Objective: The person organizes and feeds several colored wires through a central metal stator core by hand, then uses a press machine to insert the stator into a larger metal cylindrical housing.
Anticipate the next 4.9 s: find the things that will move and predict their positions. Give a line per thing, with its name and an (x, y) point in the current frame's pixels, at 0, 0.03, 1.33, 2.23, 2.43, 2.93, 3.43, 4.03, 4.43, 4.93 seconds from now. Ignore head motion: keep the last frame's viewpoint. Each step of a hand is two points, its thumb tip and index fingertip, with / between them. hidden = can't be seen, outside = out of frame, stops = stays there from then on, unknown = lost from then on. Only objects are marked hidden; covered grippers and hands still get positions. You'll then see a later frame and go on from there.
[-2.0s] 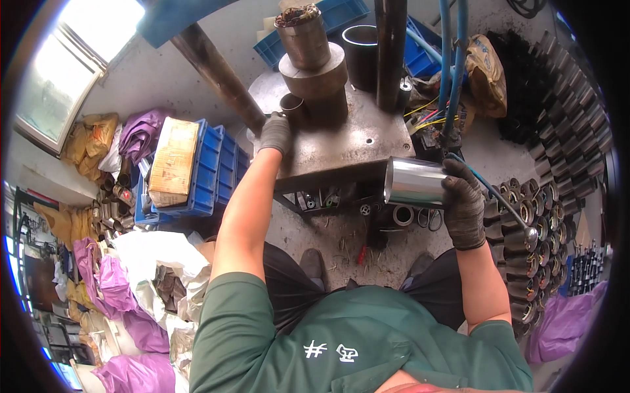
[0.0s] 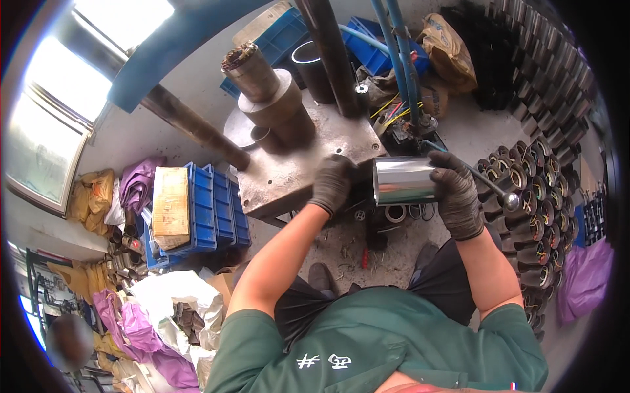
shiny steel cylindrical housing: (406, 181) (404, 180) (409, 177) (419, 178) (418, 177) (400, 183) (379, 191) (330, 189) (356, 188) (392, 193)
left hand: (334, 163)/(334, 163) (343, 167)/(345, 166) (249, 183)/(248, 178) (351, 132)/(352, 126) (373, 138)/(373, 134) (259, 178)/(257, 176) (330, 213)/(335, 208) (324, 193)/(344, 184) (400, 177)/(420, 179) (419, 189)/(438, 194)
right hand: (439, 171)/(431, 156) (439, 171)/(430, 155) (448, 171)/(439, 153) (455, 174)/(448, 156) (452, 171)/(446, 154) (428, 170)/(421, 153) (411, 169)/(403, 158) (369, 201)/(365, 189) (462, 185)/(470, 177) (463, 105)/(470, 93)

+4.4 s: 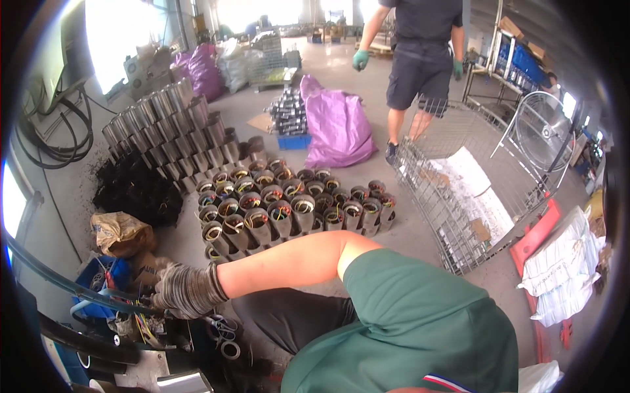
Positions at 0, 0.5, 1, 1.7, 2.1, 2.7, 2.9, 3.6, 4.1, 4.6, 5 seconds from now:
shiny steel cylindrical housing: (183, 385) (194, 360) (195, 364) (202, 380) (189, 370) (190, 372) (191, 374) outside hidden hidden hidden
left hand: (179, 352)/(188, 334) (192, 339)/(203, 322) (191, 352)/(200, 334) (192, 378)/(196, 360) (186, 382)/(191, 364) (189, 380)/(190, 361) (189, 383)/(191, 364) outside unknown
right hand: (179, 316)/(175, 306) (128, 286)/(122, 275) (92, 287)/(96, 269) (122, 295)/(121, 285) (147, 281)/(142, 271) (152, 280)/(146, 275) (132, 280)/(117, 265) (93, 261)/(95, 249) (119, 283)/(124, 274) (139, 294)/(143, 283) (138, 294)/(142, 284)

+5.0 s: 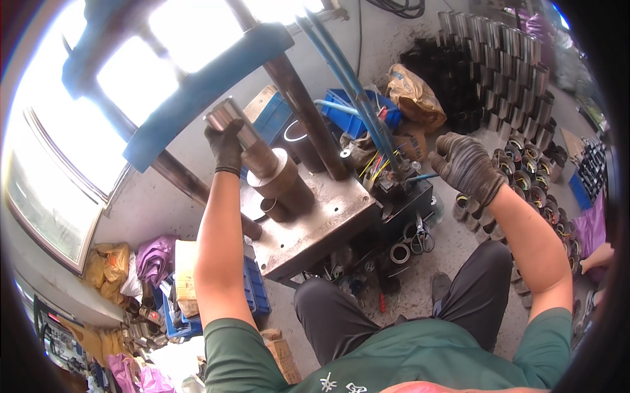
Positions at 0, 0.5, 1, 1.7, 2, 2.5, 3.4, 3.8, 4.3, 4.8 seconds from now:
shiny steel cylindrical housing: (230, 123) (222, 137) (228, 134) (219, 137) (234, 120) (240, 124) (240, 124) (241, 128) stops
blue press lever with ball knob: (427, 177) hidden hidden (423, 191) (432, 192) (433, 208) (437, 207) (436, 206) (416, 161) (434, 204)
left hand: (242, 119)/(227, 118) (234, 139)/(225, 135) (239, 148)/(247, 144) (241, 153)/(249, 151) (256, 144)/(254, 145) (264, 145)/(249, 141) stops
right hand: (435, 155)/(444, 153) (422, 172)/(423, 168) (421, 218)/(422, 204) (438, 220)/(435, 218) (458, 218)/(452, 214) (464, 255)/(467, 250) (468, 253)/(468, 248) (469, 247)/(466, 242) (416, 110)/(416, 106) (463, 245)/(461, 237)

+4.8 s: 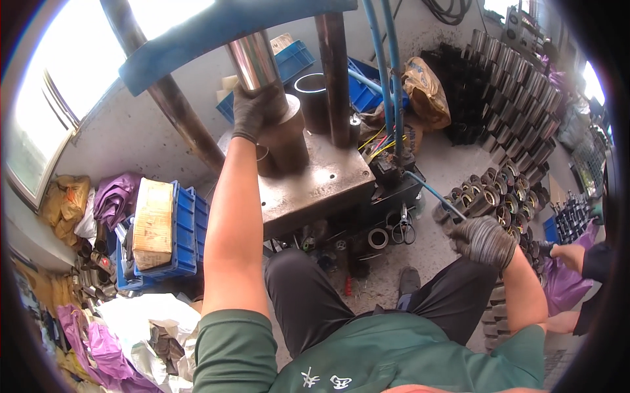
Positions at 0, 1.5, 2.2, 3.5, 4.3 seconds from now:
shiny steel cylindrical housing: (254, 65) (252, 68) (258, 71) (262, 81) (261, 86)
blue press lever with ball knob: (439, 197) (431, 183) (439, 201) (441, 199) (439, 194)
right hand: (460, 245)/(458, 237) (461, 208)/(457, 191) (456, 252)/(465, 247) (467, 243)/(461, 238) (463, 239)/(458, 234)

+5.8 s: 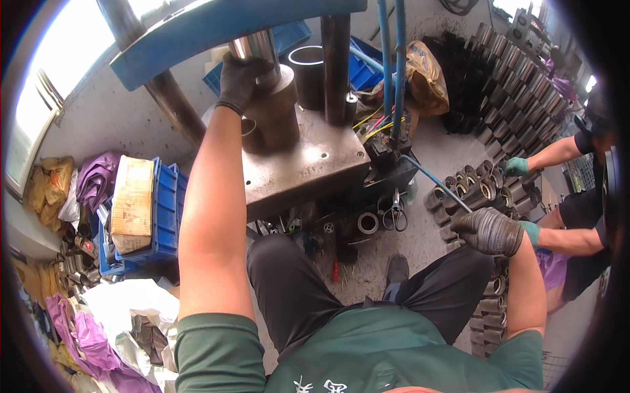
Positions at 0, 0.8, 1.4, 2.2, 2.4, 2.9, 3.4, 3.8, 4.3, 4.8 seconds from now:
shiny steel cylindrical housing: (253, 56) (227, 70) (237, 85) (324, 180) (317, 181) (299, 164) (242, 173) (262, 168) (375, 259) (439, 309)
dark metal spacer sleeve: hidden hidden hidden (349, 208) (342, 207) (339, 201) (340, 137) (261, 65) stops
blue press lever with ball knob: (440, 185) hidden hidden (458, 174) stops
left hand: (270, 64)/(248, 55) (235, 69)/(228, 62) (251, 93)/(235, 84) (307, 178)/(325, 174) (293, 177)/(313, 173) (277, 157)/(290, 151) (232, 170)/(244, 153) (270, 162)/(251, 147) (351, 204)/(333, 161) (341, 224)/(351, 199)
right hand: (467, 232)/(456, 226) (451, 104)/(452, 89) (433, 55)/(441, 65) (326, 220)/(342, 176) (319, 225)/(333, 183) (326, 230)/(342, 183) (340, 167)/(332, 130) (258, 86)/(277, 58) (356, 194)/(343, 183) (473, 223)/(464, 225)

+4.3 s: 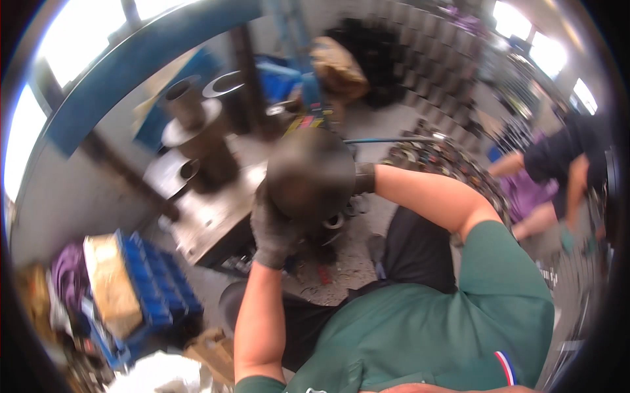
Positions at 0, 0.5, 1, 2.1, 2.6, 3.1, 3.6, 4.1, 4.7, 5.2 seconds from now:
shiny steel cylindrical housing: (350, 245) (432, 262) (472, 268) (512, 231) (513, 230) (513, 230) (513, 230) hidden hidden hidden
wound stator core with colored wires: hidden hidden (474, 267) (515, 227) (516, 227) hidden hidden hidden hidden hidden
left hand: (306, 206)/(273, 174) (306, 230)/(305, 204) (287, 258)/(291, 240) (304, 251)/(303, 233) (323, 242)/(322, 218) (323, 245)/(323, 236) (329, 240)/(327, 233) (340, 231)/(342, 227) unknown
right hand: (306, 195)/(291, 191) (425, 176)/(418, 182) (471, 274)/(471, 277) (513, 234)/(512, 235) (489, 245)/(484, 246) (438, 169)/(436, 168) (385, 198)/(385, 196) (433, 202)/(436, 201) (571, 306)/(573, 306) (462, 311)/(463, 308)

